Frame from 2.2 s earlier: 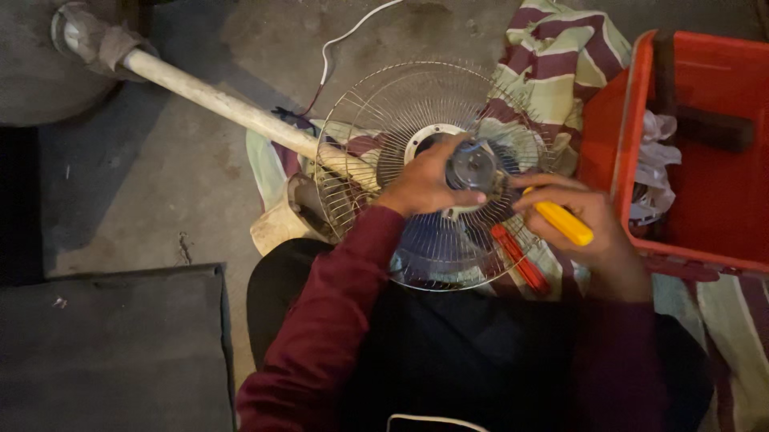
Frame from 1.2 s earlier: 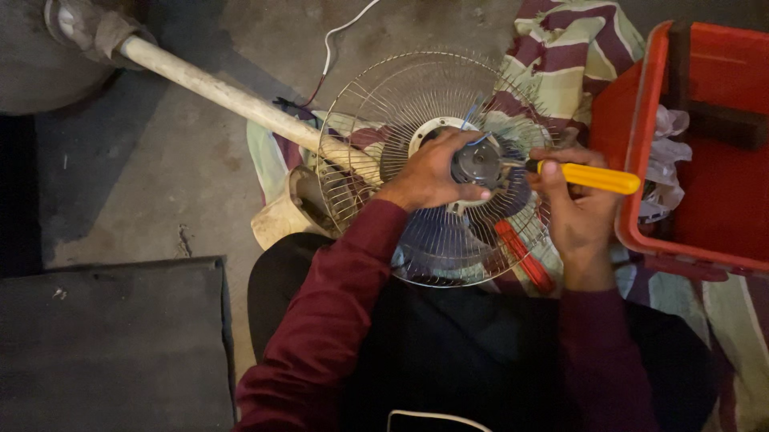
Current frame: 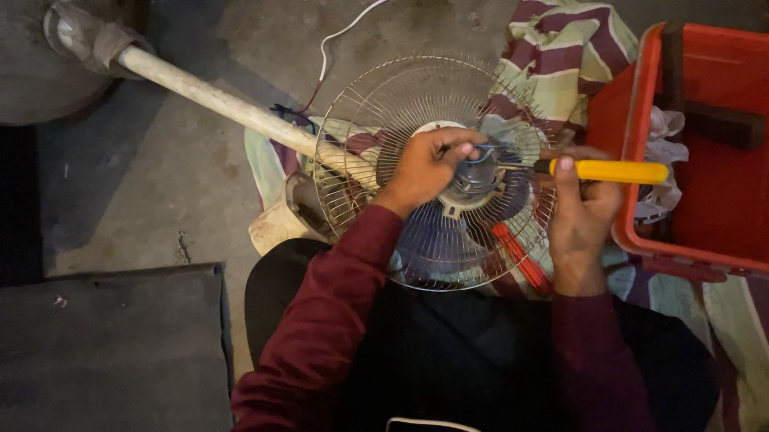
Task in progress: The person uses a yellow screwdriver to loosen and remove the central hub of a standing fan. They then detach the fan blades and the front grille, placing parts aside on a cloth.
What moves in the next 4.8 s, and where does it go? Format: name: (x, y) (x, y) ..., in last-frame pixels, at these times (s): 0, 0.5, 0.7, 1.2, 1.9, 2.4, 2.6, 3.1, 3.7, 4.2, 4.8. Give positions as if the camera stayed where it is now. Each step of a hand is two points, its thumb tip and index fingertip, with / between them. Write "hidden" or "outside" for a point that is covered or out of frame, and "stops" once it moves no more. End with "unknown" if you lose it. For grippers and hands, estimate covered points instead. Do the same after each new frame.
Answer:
yellow-handled screwdriver: (589, 170) (613, 168) (599, 170) (535, 172) (603, 169) (598, 174) (588, 182) (527, 184) (511, 193) (517, 193) (523, 190)
thin blue wire: (490, 146) (495, 153) (498, 157) (502, 161) (525, 129) (492, 111) stops
left hand: (472, 149)/(485, 137) (475, 153)/(487, 144) (478, 158)/(490, 148) (482, 166)/(488, 155) (481, 173)/(482, 131) (483, 200)/(472, 131) (482, 197)/(467, 125) (465, 176)/(464, 127) (456, 171)/(470, 128) (462, 178)/(470, 132) (467, 183)/(472, 131)
right hand: (565, 160)/(565, 155) (598, 156)/(597, 152) (575, 155)/(573, 154) (505, 179)/(510, 175) (572, 154)/(570, 163) (614, 159)/(573, 163) (565, 166)/(566, 158) (498, 170)/(507, 159) (492, 183)/(493, 167) (497, 180)/(494, 167) (492, 177)/(493, 164)

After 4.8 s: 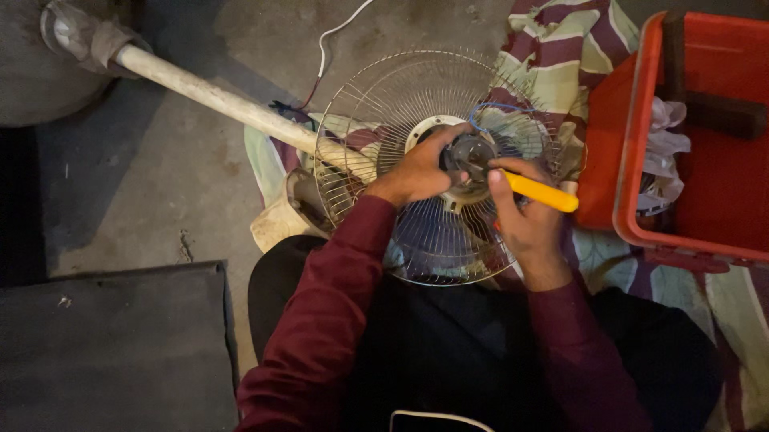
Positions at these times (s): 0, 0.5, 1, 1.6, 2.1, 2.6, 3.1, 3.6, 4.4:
yellow-handled screwdriver: (524, 186) (513, 188) (496, 183) (491, 175) (489, 170) (483, 161) stops
crumpled white plastic bag: (663, 151) (663, 151) (663, 151) (640, 136) (634, 131) (651, 126) (669, 127) (713, 110) (651, 149)
left hand: (467, 179)/(471, 126) (467, 179)/(474, 124) (478, 176)/(528, 129) (480, 175)/(521, 152) (488, 172)/(517, 148) (496, 163)/(512, 135) (500, 158)/(507, 132) stops
right hand: (492, 173)/(492, 160) (483, 175)/(493, 155) (501, 166)/(510, 140) (637, 166)/(640, 162) (618, 176)/(643, 163) (670, 146)/(672, 140) (709, 159)/(723, 147) (671, 153)/(696, 135) (630, 181)/(635, 178)

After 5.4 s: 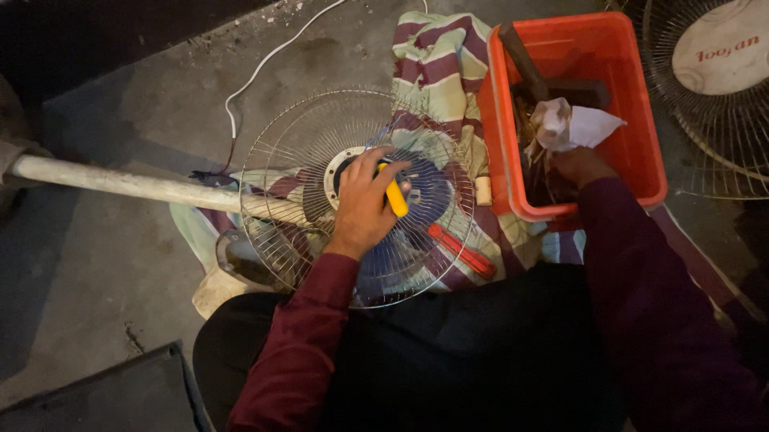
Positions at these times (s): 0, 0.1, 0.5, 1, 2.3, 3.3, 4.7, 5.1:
yellow-handled screwdriver: (393, 191) (394, 190) (394, 192) (395, 193) (394, 192) (392, 191) (372, 183) (372, 186)
rusty metal rod tool: hidden hidden hidden hidden hidden (540, 143) (444, 154) (441, 160)
crumpled white plastic bag: (572, 126) (576, 128) (573, 133) (575, 133) (559, 117) (564, 126) (556, 160) (556, 160)
left hand: (410, 189)/(406, 164) (411, 189)/(407, 164) (411, 192)/(407, 166) (411, 191)/(407, 164) (412, 189)/(407, 162) (407, 190)/(405, 166) (392, 172)/(389, 156) (391, 174)/(389, 168)
right hand: (549, 158)/(556, 160) (549, 158)/(560, 162) (545, 184)/(548, 187) (548, 174)/(553, 173) (536, 172)/(534, 159) (524, 156)/(530, 148) (475, 147)/(473, 134) (472, 156)/(471, 148)

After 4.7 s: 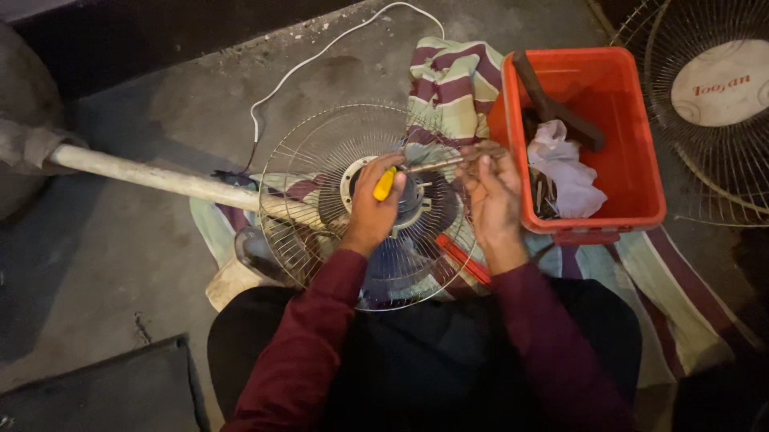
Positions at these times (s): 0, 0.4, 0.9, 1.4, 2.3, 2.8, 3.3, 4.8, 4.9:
yellow-handled screwdriver: (384, 185) (384, 189) (383, 185) (380, 167) (381, 168) (379, 168) (379, 168) (401, 188) (399, 186)
rusty metal rod tool: (454, 161) (451, 167) (436, 177) (455, 173) (468, 151) (443, 151) (424, 177) (453, 184) (452, 182)
left hand: (404, 175)/(401, 161) (402, 178)/(401, 172) (395, 172)/(399, 169) (394, 180)/(378, 157) (387, 177)/(375, 161) (385, 172)/(380, 165) (379, 174)/(378, 165) (402, 189)/(408, 174) (398, 189)/(405, 171)
right hand: (484, 156)/(483, 143) (481, 164)/(480, 157) (459, 180)/(460, 171) (461, 171)/(465, 164) (438, 154)/(437, 145) (434, 158)/(437, 152) (420, 180)/(419, 172) (442, 170)/(442, 176) (442, 170)/(442, 177)

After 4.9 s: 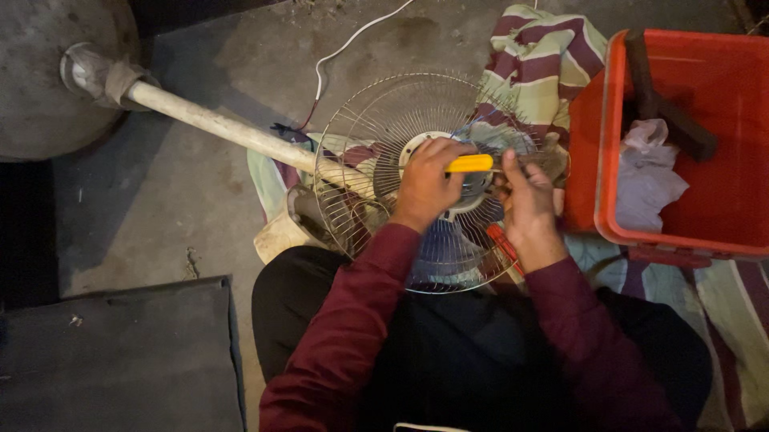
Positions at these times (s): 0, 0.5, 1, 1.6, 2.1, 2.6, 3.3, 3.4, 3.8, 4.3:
yellow-handled screwdriver: (461, 164) (456, 161) (447, 156) (450, 158) (449, 160) (445, 157) (432, 146) stops
rusty metal rod tool: (519, 169) (516, 160) (512, 159) (511, 155) (499, 167) (492, 168) (528, 188) (523, 196) (485, 207) (568, 234)
left hand: (460, 167)/(472, 149) (462, 164)/(458, 153) (458, 158)/(457, 144) (466, 162)/(459, 154) (461, 166)/(460, 147) (457, 160)/(456, 142) (444, 147)/(439, 134) (444, 146)/(439, 134) (442, 145)/(439, 138) (443, 145)/(436, 131)
right hand: (511, 154)/(508, 162) (506, 157)/(501, 159) (509, 154)/(502, 147) (531, 154)/(528, 155) (492, 172)/(504, 159) (481, 168)/(489, 157) (517, 206)/(521, 186) (510, 209)/(505, 201) (503, 223)/(504, 222) (536, 225)/(523, 227)

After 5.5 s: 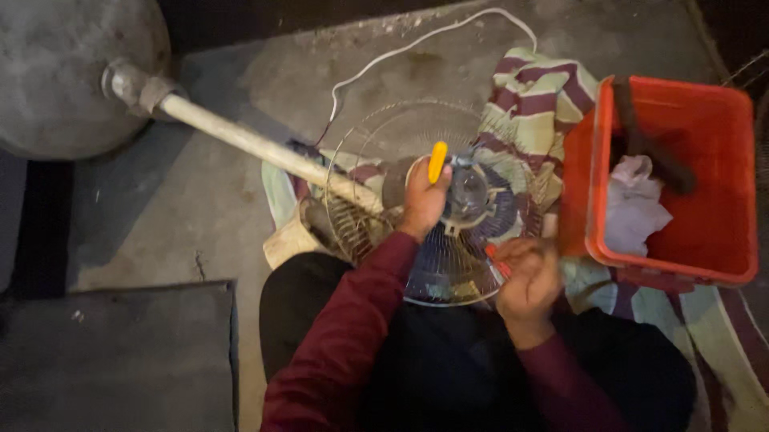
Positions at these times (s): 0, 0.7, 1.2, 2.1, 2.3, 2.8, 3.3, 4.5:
yellow-handled screwdriver: (436, 164) (428, 163) (422, 160) (416, 156) (429, 164) (435, 160) (436, 162) (442, 159)
rusty metal rod tool: (547, 242) (539, 250) (548, 209) (546, 208) (478, 219) (529, 226) (517, 223) (511, 226)
left hand: (448, 168)/(442, 161) (445, 166)/(440, 169) (438, 165)/(440, 165) (432, 164)/(436, 160) (442, 165)/(444, 160) (446, 168)/(450, 167) (446, 175)/(452, 168) (449, 189)/(455, 164)
right hand: (509, 246)/(495, 249) (541, 239)/(522, 243) (532, 228)/(510, 249) (531, 238)/(514, 253) (511, 235)/(500, 257) (506, 242)/(494, 252) (506, 244)/(487, 258) (495, 243)/(496, 256)

